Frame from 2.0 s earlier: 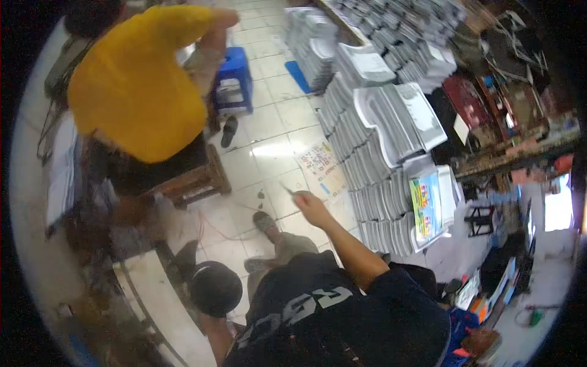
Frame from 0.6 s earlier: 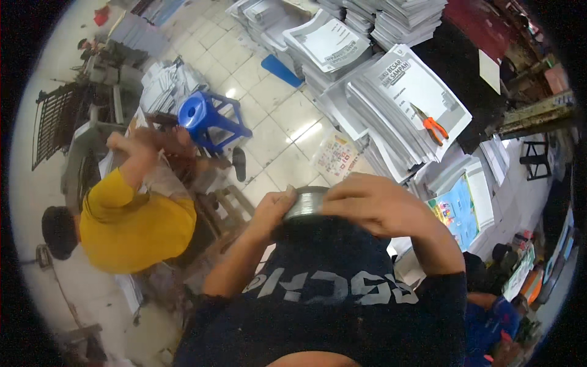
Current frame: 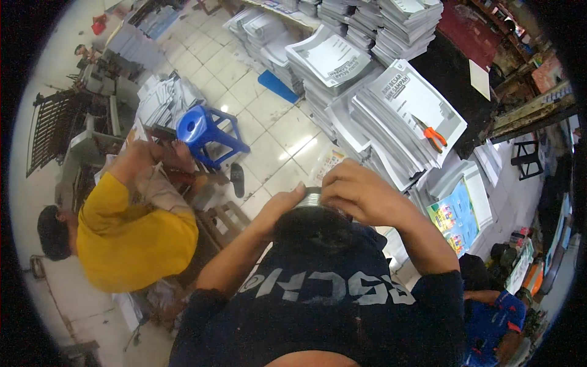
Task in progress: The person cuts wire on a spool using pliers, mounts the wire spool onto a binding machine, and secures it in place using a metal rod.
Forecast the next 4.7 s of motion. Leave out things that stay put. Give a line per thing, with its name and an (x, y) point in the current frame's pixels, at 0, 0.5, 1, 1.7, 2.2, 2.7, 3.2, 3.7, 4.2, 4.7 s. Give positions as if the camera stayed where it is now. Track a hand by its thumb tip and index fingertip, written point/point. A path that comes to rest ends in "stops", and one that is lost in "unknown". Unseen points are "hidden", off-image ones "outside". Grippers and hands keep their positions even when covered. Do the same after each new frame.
black spool of silver wire: (312, 220) (315, 222) (324, 220) (328, 217) (323, 214) (302, 209) (288, 211) (290, 211) (299, 210) (290, 215)
orange-handled needle-nose pliers: (429, 133) (429, 133) (429, 133) (429, 134) (443, 132) (392, 186) (365, 188) (361, 193) (394, 169) (374, 208)
left hand: (298, 181)/(315, 202) (310, 186)/(321, 209) (319, 184)/(328, 208) (310, 224)/(322, 197) (316, 229)/(304, 188) (307, 235)/(303, 203) (298, 236)/(292, 204) (298, 235)/(291, 205) (287, 250)/(286, 218) (277, 253)/(282, 225)
right hand: (333, 207)/(326, 201) (339, 211)/(331, 203) (347, 210)/(344, 207) (428, 141)/(437, 129) (441, 141)/(443, 139) (408, 198)/(409, 183) (385, 201)/(387, 187) (380, 200)/(385, 188) (385, 187)/(395, 166) (374, 233)/(380, 205)

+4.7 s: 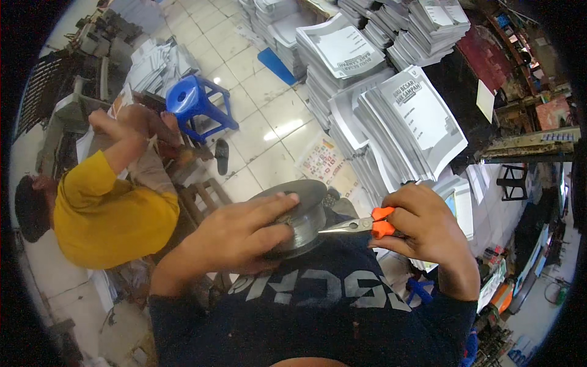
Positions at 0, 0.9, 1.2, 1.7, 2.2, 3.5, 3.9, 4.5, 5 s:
black spool of silver wire: (292, 218) (296, 237) (301, 229) (304, 217) (303, 219) (302, 225) (299, 229) stops
orange-handled needle-nose pliers: (382, 223) (360, 249) (356, 235) (364, 215) (392, 187) (390, 208) (379, 206) (377, 210) (378, 211)
left hand: (272, 256)/(285, 230) (278, 265)/(285, 232) (281, 251)/(292, 217) (287, 235)/(297, 199) (291, 222)/(312, 202) (312, 232)/(326, 214) (313, 234)/(327, 218) (315, 236)/(329, 221) (317, 236)/(331, 221)
right hand: (377, 247)/(388, 220) (359, 260)/(334, 232) (355, 248)/(333, 215) (351, 232)/(339, 200) (382, 202)/(390, 167) (404, 208)/(405, 203) (395, 208)/(393, 197) (392, 206)/(385, 192) (394, 208)/(385, 194)

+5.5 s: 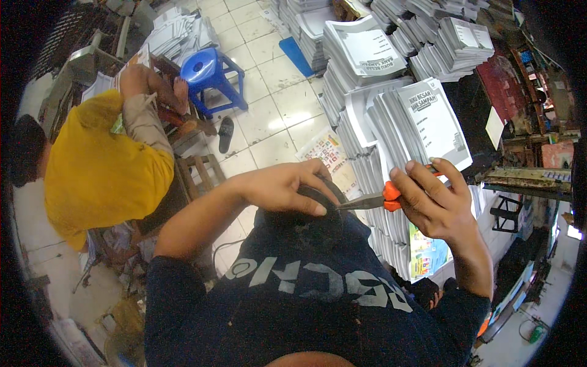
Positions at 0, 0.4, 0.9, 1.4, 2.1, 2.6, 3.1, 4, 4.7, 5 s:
black spool of silver wire: (306, 211) (307, 211) (308, 210) (306, 208) (308, 210) (310, 210) (296, 215) (292, 245) (290, 236) (291, 232)
orange-handled needle-nose pliers: (391, 197) (393, 197) (392, 197) (411, 188) (388, 240) (349, 192) (335, 196) (367, 266) (363, 253) (367, 252)
right hand: (404, 198)/(398, 181) (405, 197)/(399, 181) (404, 198)/(400, 181) (411, 196)/(416, 190) (393, 258)/(390, 241) (349, 209)/(353, 190) (334, 218)/(332, 203) (393, 274)/(370, 261) (378, 258)/(377, 247) (378, 258)/(379, 251)

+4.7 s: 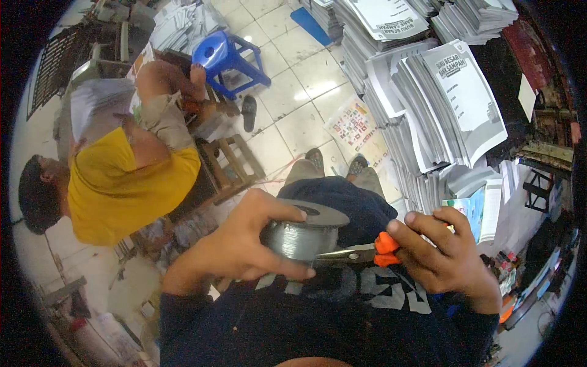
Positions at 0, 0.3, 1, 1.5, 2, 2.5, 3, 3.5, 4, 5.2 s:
black spool of silver wire: (303, 234) (305, 229) (308, 223) (317, 200) (324, 196) (323, 193) (319, 191) (319, 195) (322, 193) (319, 197)
orange-handled needle-nose pliers: (384, 250) (390, 246) (371, 227) (371, 217) (369, 210) (387, 198) (382, 186) (373, 196) (384, 193) (393, 231)
left hand: (287, 270)/(309, 274) (286, 257)/(311, 267) (304, 250)/(306, 201) (323, 235)/(338, 198) (328, 216)/(341, 186) (334, 194)/(338, 175) (328, 199)/(340, 182) (328, 204)/(340, 185) (332, 196)/(339, 181) (333, 219)/(342, 200)
right hand: (401, 255)/(400, 245) (402, 252)/(402, 247) (380, 237)/(383, 232) (363, 224)/(380, 218) (363, 226)/(375, 214) (390, 209)/(397, 203) (387, 198)/(393, 191) (369, 214)/(381, 199) (383, 200)/(389, 196) (397, 248)/(398, 240)

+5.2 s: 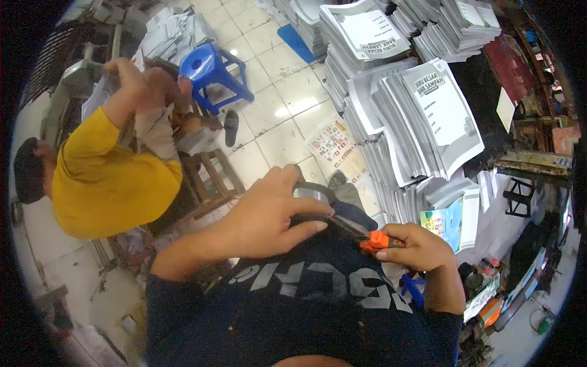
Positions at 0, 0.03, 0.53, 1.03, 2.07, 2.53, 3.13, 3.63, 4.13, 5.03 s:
black spool of silver wire: (303, 209) (302, 210) (308, 215) (312, 220) (309, 213) (300, 223) (292, 248) stops
orange-handled needle-nose pliers: (373, 241) (377, 240) (368, 236) (371, 235) (398, 214) (348, 197) (317, 218) (333, 226) (337, 219) (359, 196)
left hand: (316, 230)/(325, 212) (316, 230)/(325, 212) (322, 234)/(330, 208) (326, 237)/(333, 214) (313, 226)/(327, 210) (308, 237)/(324, 218) (298, 263)/(311, 257) (299, 254)/(296, 237) (298, 247)/(302, 227) (298, 237)/(302, 221)
right hand: (378, 256)/(378, 249) (379, 255)/(379, 250) (370, 251)/(363, 244) (369, 261)/(365, 242) (393, 228)/(396, 213) (334, 229)/(332, 201) (320, 241)/(316, 225) (330, 246)/(316, 228) (338, 241)/(327, 225) (376, 192)/(373, 188)

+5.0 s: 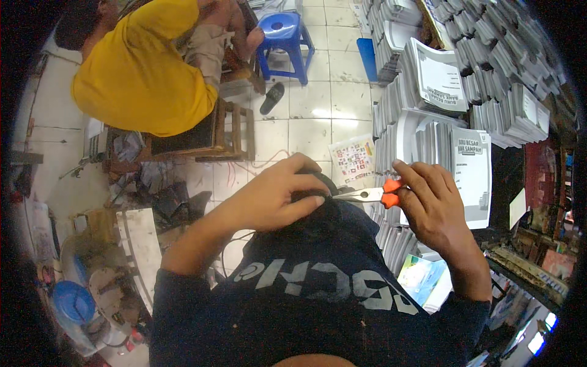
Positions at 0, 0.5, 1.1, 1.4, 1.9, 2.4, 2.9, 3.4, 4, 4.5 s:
black spool of silver wire: (304, 209) (303, 209) (302, 207) (304, 208) (301, 207) (300, 202) (275, 243) (218, 278) (211, 296) (208, 286)
orange-handled needle-nose pliers: (389, 194) (392, 170) (371, 170) (371, 173) (379, 175) (357, 194) (328, 176) (207, 234) (164, 276) (174, 284)
left hand: (316, 204)/(325, 192) (321, 194)/(324, 186) (321, 188)/(324, 182) (323, 191)/(326, 185) (320, 195)/(325, 188) (311, 193)/(320, 180) (290, 224)/(299, 225) (215, 263)/(227, 263) (191, 287)/(200, 283) (190, 282)/(197, 269)
right hand: (404, 198)/(406, 190) (409, 180)/(410, 168) (390, 181)/(379, 165) (389, 181)/(379, 164) (390, 182)/(393, 173) (345, 203)/(350, 200) (321, 188)/(319, 184) (211, 248)/(209, 237) (171, 285)/(170, 279) (178, 288)/(176, 283)

